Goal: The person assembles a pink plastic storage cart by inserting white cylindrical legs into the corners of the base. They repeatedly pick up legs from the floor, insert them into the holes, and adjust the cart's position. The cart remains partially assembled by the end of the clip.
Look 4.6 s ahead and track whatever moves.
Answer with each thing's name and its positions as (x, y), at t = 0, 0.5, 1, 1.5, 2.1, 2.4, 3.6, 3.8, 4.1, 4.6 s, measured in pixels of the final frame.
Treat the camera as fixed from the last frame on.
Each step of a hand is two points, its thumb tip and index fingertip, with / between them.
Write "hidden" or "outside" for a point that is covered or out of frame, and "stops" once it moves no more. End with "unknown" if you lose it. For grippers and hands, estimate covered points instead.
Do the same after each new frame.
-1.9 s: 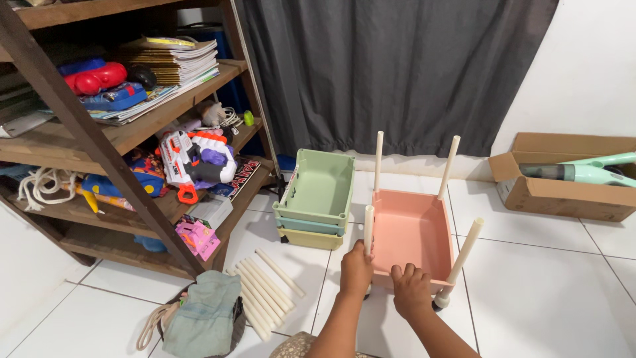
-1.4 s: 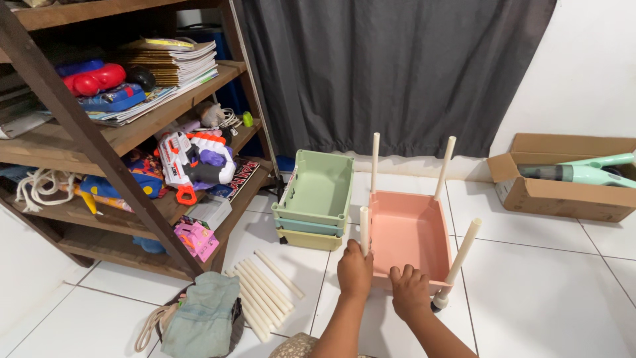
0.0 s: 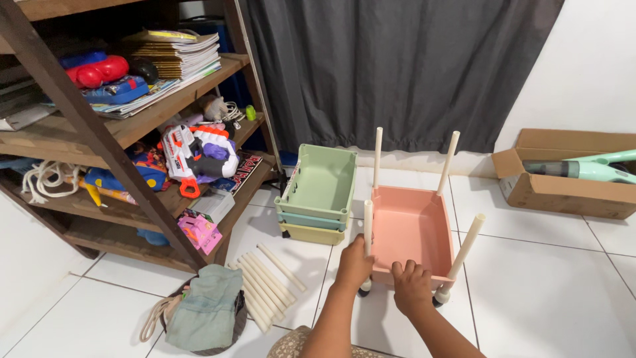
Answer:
white cylindrical leg: (369, 229) (370, 229) (371, 229) (370, 229) (364, 229) (369, 230) (354, 226) (359, 227) (360, 225) (366, 228)
left hand: (375, 256)/(369, 238) (366, 256)/(369, 247) (370, 254)/(370, 247) (369, 254)/(370, 248) (366, 255)/(369, 247) (367, 257)/(370, 247) (372, 242)/(360, 237) (372, 248)/(359, 236) (371, 252)/(359, 242) (367, 259)/(362, 248)

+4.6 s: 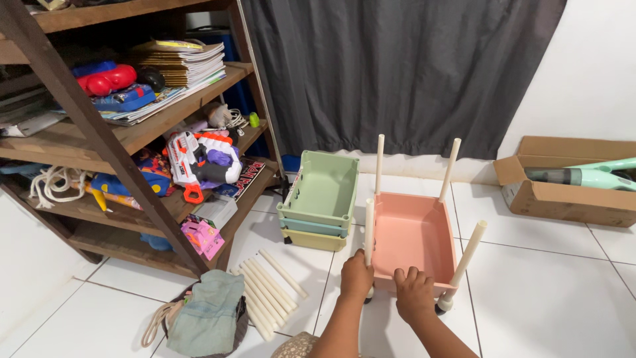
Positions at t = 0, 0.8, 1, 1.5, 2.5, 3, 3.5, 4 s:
white cylindrical leg: (369, 233) (371, 234) (368, 233) (346, 225) (263, 260) (265, 275) (266, 277) (276, 268)
white cylindrical leg: (284, 273) (284, 273) (284, 273) (284, 273) (278, 266) (275, 263) (280, 267) (286, 267)
left hand: (370, 264)/(364, 253) (376, 265)/(368, 259) (376, 264)/(368, 261) (371, 256)/(365, 255) (284, 281)/(281, 286) (291, 307)/(273, 299) (287, 308)/(262, 288) (288, 303)/(274, 289)
right hand: (408, 295)/(403, 278) (407, 294)/(402, 276) (407, 295)/(402, 277) (390, 271)/(393, 251) (280, 280)/(280, 281) (292, 286)/(297, 283) (294, 301)/(299, 291) (291, 301)/(300, 294)

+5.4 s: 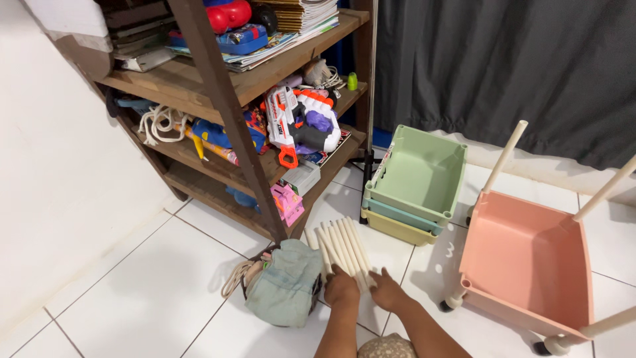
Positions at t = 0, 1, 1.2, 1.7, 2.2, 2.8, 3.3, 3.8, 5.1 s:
pink plastic cart base: (526, 264) (519, 258) (517, 260) (495, 258) (495, 259) (493, 258) (507, 262) (529, 272) (561, 301)
white cylindrical leg: (333, 254) (353, 273) stops
white cylindrical leg: (610, 323) (610, 323) (617, 311) (577, 302) (574, 306) (572, 305) (568, 305) (571, 308) (498, 264)
white cylindrical leg: (360, 249) (373, 260) stops
left hand: (353, 277)/(333, 267) (529, 321)/(537, 307) (552, 327)/(552, 304) (574, 342)/(564, 328) (567, 343)/(559, 324) (574, 344)/(557, 321) (569, 340)/(567, 333) (557, 341)/(560, 335) (501, 294)/(495, 286)
right hand: (371, 288)/(371, 269) (631, 331)/outside (595, 345)/(609, 322) (551, 346)/(561, 327) (548, 347)/(558, 328) (540, 345)/(554, 331) (541, 345)/(548, 333) outside/(565, 337) outside/(526, 316)

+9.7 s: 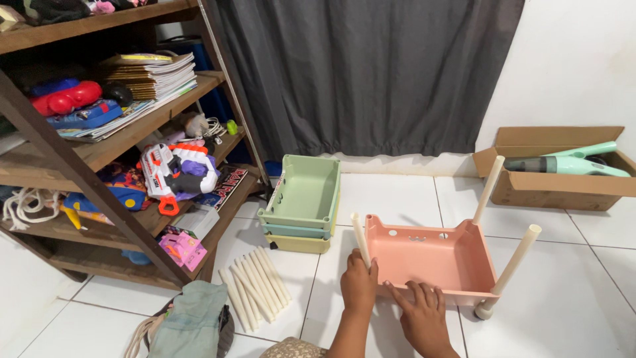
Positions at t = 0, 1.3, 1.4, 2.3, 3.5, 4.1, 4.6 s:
white cylindrical leg: (362, 242) (345, 231) (325, 217) (252, 277) (251, 277) hidden hidden
left hand: (375, 261)/(360, 255) (362, 262)/(349, 255) (349, 257)/(333, 247) (276, 302)/(262, 298) (276, 292)/(264, 290) (343, 263)/(335, 249) (347, 278)/(351, 261)
right hand: (411, 314)/(388, 280) (388, 302)/(384, 274) (367, 277)/(367, 262) (285, 286)/(283, 277) (284, 282)/(281, 276) (350, 265)/(366, 250) (382, 278)/(388, 263)

